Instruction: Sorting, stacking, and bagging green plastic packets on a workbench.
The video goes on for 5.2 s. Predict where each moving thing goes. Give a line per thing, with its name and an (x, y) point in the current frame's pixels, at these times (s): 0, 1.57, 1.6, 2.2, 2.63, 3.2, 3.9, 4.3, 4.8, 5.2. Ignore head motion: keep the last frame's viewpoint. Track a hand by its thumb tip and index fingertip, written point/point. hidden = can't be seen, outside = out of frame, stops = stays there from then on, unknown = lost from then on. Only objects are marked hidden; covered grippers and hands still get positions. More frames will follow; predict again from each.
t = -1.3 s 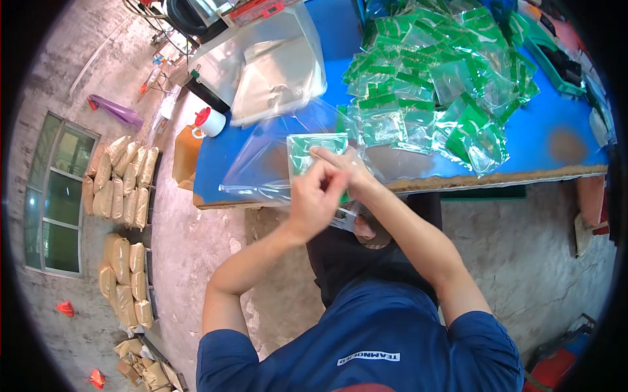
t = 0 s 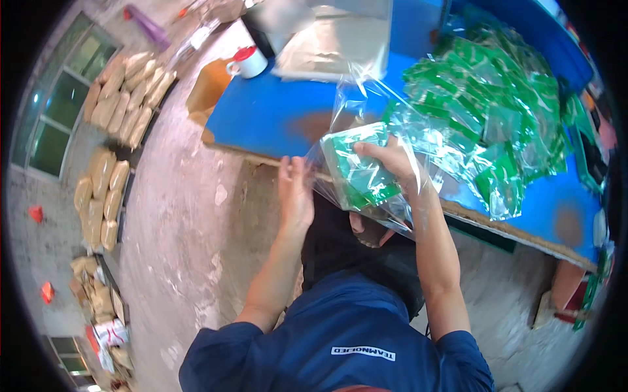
large clear plastic bag: (368, 157) (347, 145) (343, 147) (354, 162) (329, 142) (329, 146) (300, 115) (314, 70) (319, 160) (285, 133)
stack of green packets: (360, 167) (335, 138) (333, 139) (335, 146) (330, 118) (330, 117) (305, 135) (316, 89) (322, 129) (284, 108)
left hand: (287, 156)/(283, 150) (305, 148)/(310, 144) (307, 150)/(310, 145) (283, 139)/(292, 136) (259, 124)/(247, 112) (271, 160)/(275, 177) (213, 74)/(215, 83) (225, 63)/(225, 69) (319, 131)/(304, 103) (287, 118)/(278, 92)
right hand: (355, 149)/(351, 145) (377, 119)/(336, 124) (377, 119)/(335, 125) (351, 175)/(345, 166) (366, 198)/(361, 194) (397, 173)/(386, 158) (378, 65)/(380, 64) (386, 49)/(384, 47) (380, 179)/(380, 170) (420, 144)/(443, 119)

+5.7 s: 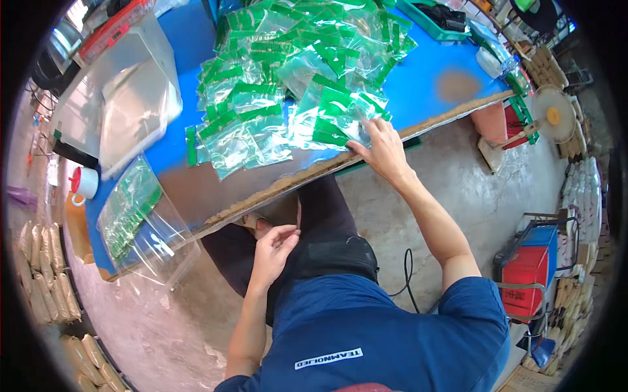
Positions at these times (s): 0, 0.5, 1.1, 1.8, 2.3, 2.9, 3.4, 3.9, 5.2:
stack of green packets: (339, 120) (275, 186) (301, 203) (244, 211) (231, 215) (235, 211) (222, 225) (217, 229) (243, 210)
left hand: (295, 236)/(295, 227) (288, 204)/(291, 197) (293, 222)/(283, 207) (247, 228)/(253, 212) (240, 234)/(239, 222) (244, 229)/(244, 216) (237, 249)/(234, 226) (233, 246)/(228, 230) (252, 228)/(256, 212)
right hand: (351, 141)/(362, 117) (326, 174)/(329, 136) (320, 167)/(317, 158) (279, 227)/(268, 219) (269, 189)/(261, 166) (253, 174)/(248, 161) (251, 197)/(257, 197) (248, 210)/(231, 208) (267, 151)/(253, 145)

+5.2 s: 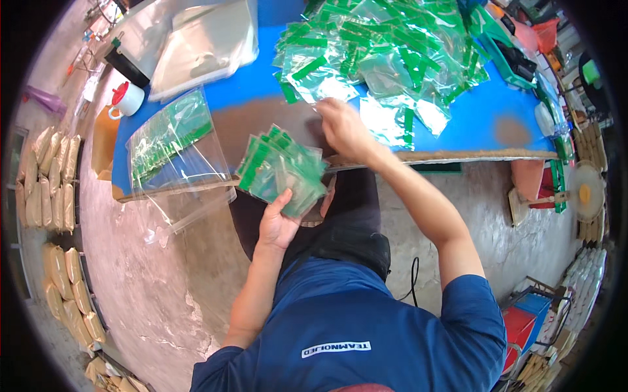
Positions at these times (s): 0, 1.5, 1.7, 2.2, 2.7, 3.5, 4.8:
stack of green packets: (283, 171) (270, 184) (264, 192) (265, 186) (270, 179) (259, 180) (256, 181)
left hand: (287, 191)/(293, 178) (269, 212)/(270, 190) (265, 221)/(267, 194) (271, 208)/(267, 186) (276, 203)/(275, 183) (262, 208)/(261, 185) (258, 208)/(261, 188)
right hand: (326, 123)/(315, 113) (285, 78)/(290, 57) (289, 98)/(303, 72) (315, 168)/(292, 155) (321, 129)/(317, 111) (299, 112)/(299, 103) (306, 171)/(294, 157)

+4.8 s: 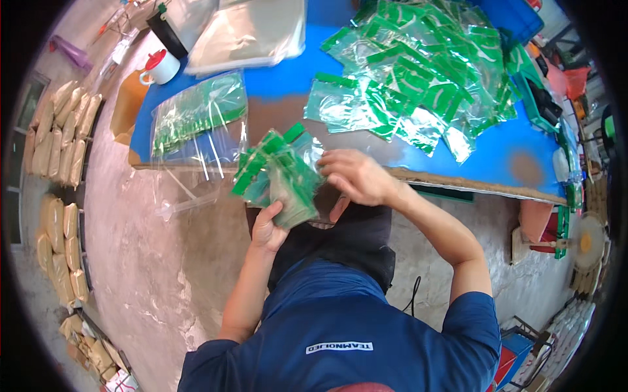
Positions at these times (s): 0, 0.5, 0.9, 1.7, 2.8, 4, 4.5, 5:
stack of green packets: (280, 176) (281, 178) (290, 180) (287, 183) (299, 175) (277, 187) (291, 118) (313, 107)
left hand: (278, 204)/(282, 184) (279, 205)/(283, 183) (286, 209)/(290, 186) (281, 209)/(290, 187) (288, 206)/(299, 184) (274, 211)/(276, 189) (306, 160)/(296, 122) (316, 141)/(295, 89)
right hand: (332, 176)/(323, 160) (336, 163)/(331, 146) (346, 157)/(348, 129) (335, 130)/(335, 116) (350, 166)/(344, 171) (307, 175)/(298, 160) (341, 138)/(346, 79) (319, 153)/(350, 86)

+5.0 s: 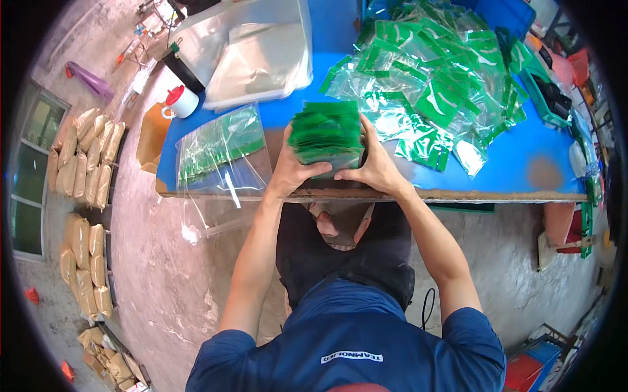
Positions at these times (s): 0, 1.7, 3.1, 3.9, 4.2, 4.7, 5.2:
large clear plastic bag: (226, 169) (226, 169) (224, 172) (263, 164) (279, 162) (281, 153) (284, 163)
stack of green packets: (221, 147) (221, 147) (221, 147) (226, 166) (238, 188) (246, 186) hidden
stack of green packets: (327, 135) (328, 158) (325, 156) (282, 153) (254, 152) (253, 152) (255, 157)
left hand: (331, 168)/(309, 119) (337, 192)/(315, 144) (220, 206)/(207, 189) (292, 155)/(285, 150) (214, 143)/(205, 136) (211, 146)/(219, 135) (241, 152)/(231, 128)
right hand: (335, 178)/(360, 112) (335, 193)/(341, 146) (329, 178)/(356, 137) (284, 156)/(294, 139) (256, 145)/(267, 139) (256, 147)/(292, 130) (290, 184)/(293, 163)

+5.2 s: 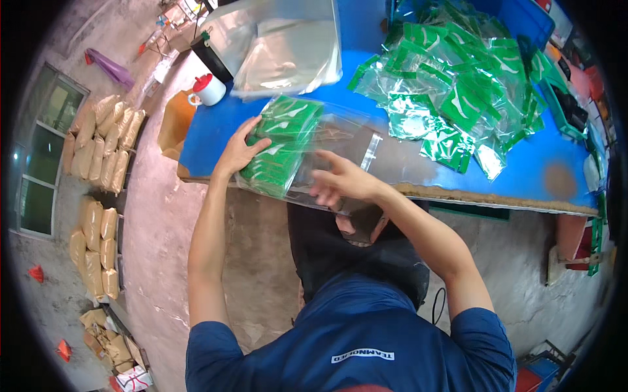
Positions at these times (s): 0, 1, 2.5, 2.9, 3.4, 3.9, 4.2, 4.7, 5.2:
large clear plastic bag: (309, 154) (257, 155) stops
stack of green packets: (281, 145) (246, 131) stops
stack of green packets: hidden hidden (347, 186) (325, 189) (333, 191) (332, 192) (342, 193) (337, 196) (339, 201)
left hand: (268, 139)/(258, 115) (310, 205)/(315, 187) (356, 202)/(357, 194) (339, 200)/(340, 192) (342, 205)/(345, 195) (338, 214)/(342, 197) (343, 214)/(351, 197) (335, 215)/(351, 198) (333, 219)/(337, 202)
right hand: (316, 173)/(319, 154) (399, 115)/(416, 84) (371, 162)/(365, 157) (365, 176)/(362, 174) (389, 144)/(391, 127) (382, 194)/(386, 162) (387, 181)/(387, 180) (401, 179)/(402, 172) (430, 152)/(445, 133)

